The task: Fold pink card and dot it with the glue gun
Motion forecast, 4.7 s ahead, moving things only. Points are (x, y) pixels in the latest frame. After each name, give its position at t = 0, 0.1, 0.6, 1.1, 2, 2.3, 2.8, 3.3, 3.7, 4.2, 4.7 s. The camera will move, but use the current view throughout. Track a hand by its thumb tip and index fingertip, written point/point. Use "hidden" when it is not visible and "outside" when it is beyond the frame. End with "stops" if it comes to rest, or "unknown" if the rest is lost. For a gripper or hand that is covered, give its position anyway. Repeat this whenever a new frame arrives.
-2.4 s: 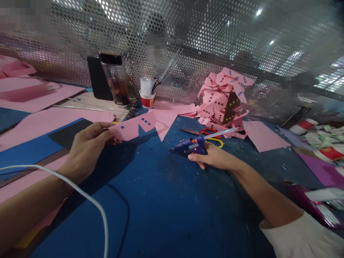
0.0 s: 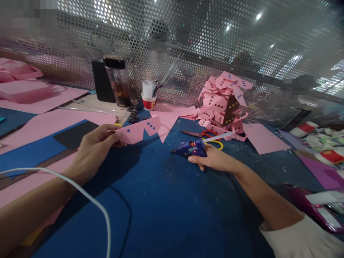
pink card with blue squares: (139, 131) (139, 131) (139, 131) (137, 129) stops
blue hot glue gun: (192, 148) (192, 149) (193, 147) (190, 130) (186, 117) (171, 121) (175, 123) (184, 136) (182, 141) (196, 142) (195, 145)
left hand: (125, 134)/(126, 130) (125, 133)/(126, 130) (126, 133)/(126, 131) (122, 132)/(122, 129) (120, 131)/(120, 128) (119, 131)/(119, 127) (120, 132)/(120, 128) (120, 132)/(121, 128) (119, 133)/(119, 130) (121, 131)/(119, 129) (122, 131)/(119, 128)
right hand: (189, 159)/(199, 166) (188, 159)/(199, 165) (189, 157)/(201, 166) (181, 139)/(182, 146) (175, 121)/(174, 128) (165, 128)/(165, 130) (169, 128)/(169, 129) (177, 143)/(178, 152) (176, 153)/(180, 160) (193, 154)/(197, 158) (194, 158)/(192, 153)

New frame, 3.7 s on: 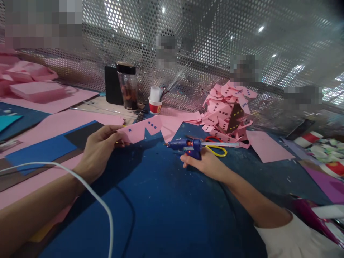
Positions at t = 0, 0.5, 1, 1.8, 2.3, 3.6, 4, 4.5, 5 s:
pink card with blue squares: (140, 130) (141, 130) (142, 131) (142, 131) (141, 131) (159, 143) stops
blue hot glue gun: (188, 146) (201, 147) (200, 151) (198, 152) (201, 148) (187, 146) (185, 148) (181, 151) (181, 153)
left hand: (128, 135)/(127, 132) (130, 134)/(128, 132) (130, 134)/(128, 130) (130, 135)/(127, 131) (130, 134)/(128, 131) (146, 147)/(147, 145) stops
right hand: (181, 157)/(185, 165) (198, 159)/(202, 163) (199, 163)/(196, 158) (197, 163)/(196, 160) (199, 161)/(198, 158) (180, 159)/(182, 162) (177, 161)/(182, 165) (175, 163)/(181, 167) (176, 165)/(184, 171)

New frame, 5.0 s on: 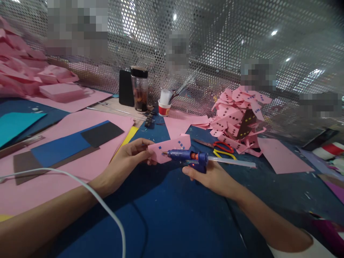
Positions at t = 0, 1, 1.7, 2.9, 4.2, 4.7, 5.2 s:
blue hot glue gun: (189, 158) (183, 167) stops
right hand: (184, 169)/(192, 176) (188, 173)/(191, 174) (189, 172)/(191, 173) (188, 174)/(189, 174) (187, 173)/(190, 173) (187, 174)/(189, 174) (186, 176)/(189, 175)

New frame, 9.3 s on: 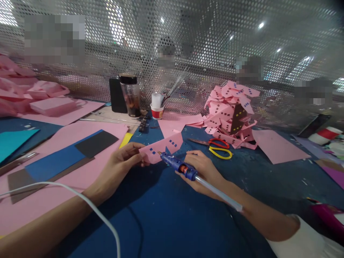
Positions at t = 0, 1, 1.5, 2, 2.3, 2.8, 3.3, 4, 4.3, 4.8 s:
pink card with blue squares: (161, 147) (155, 142) (152, 143) (154, 144) (156, 144) (156, 145) (155, 145) (155, 145) (158, 148) (162, 150)
blue hot glue gun: (178, 166) (206, 161) (206, 164) (205, 165) (204, 167) (203, 168) (202, 169) (199, 158) (192, 168) (182, 174)
left hand: (148, 154)/(149, 151) (143, 149)/(142, 147) (139, 149)/(138, 147) (142, 150)/(141, 150) (143, 151)/(142, 149) (141, 152)/(141, 152) (142, 152)/(142, 153) (142, 151)/(142, 151) (145, 153)/(146, 152) (149, 155)/(150, 152)
right hand: (180, 173)/(186, 173) (200, 170)/(206, 179) (201, 172)/(207, 181) (200, 173)/(202, 178) (198, 175)/(201, 177) (197, 176)/(200, 178) (196, 177)/(199, 180) (194, 168)/(199, 176) (185, 178)/(190, 183) (176, 179)/(178, 182)

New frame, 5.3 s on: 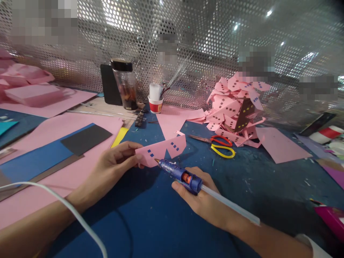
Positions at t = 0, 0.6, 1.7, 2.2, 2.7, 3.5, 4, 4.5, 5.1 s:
pink card with blue squares: (161, 149) (162, 149) (161, 149) (162, 150) (162, 149) (159, 147) (152, 140) stops
blue hot glue gun: (181, 176) (180, 176) (179, 177) (178, 177) (179, 177) (189, 169) (202, 153) (198, 159) (196, 159)
left hand: (145, 155)/(148, 152) (146, 155)/(148, 151) (146, 155)/(147, 151) (146, 155)/(148, 152) (147, 155)/(148, 152) (143, 154)/(145, 148) (136, 149)/(136, 145) stops
right hand: (176, 182)/(179, 186) (176, 182)/(181, 188) (176, 183)/(186, 193) (176, 184)/(185, 192) (177, 184)/(185, 192) (182, 178)/(185, 182) (195, 164)/(200, 173) (194, 170)/(191, 165) (193, 169)/(192, 166)

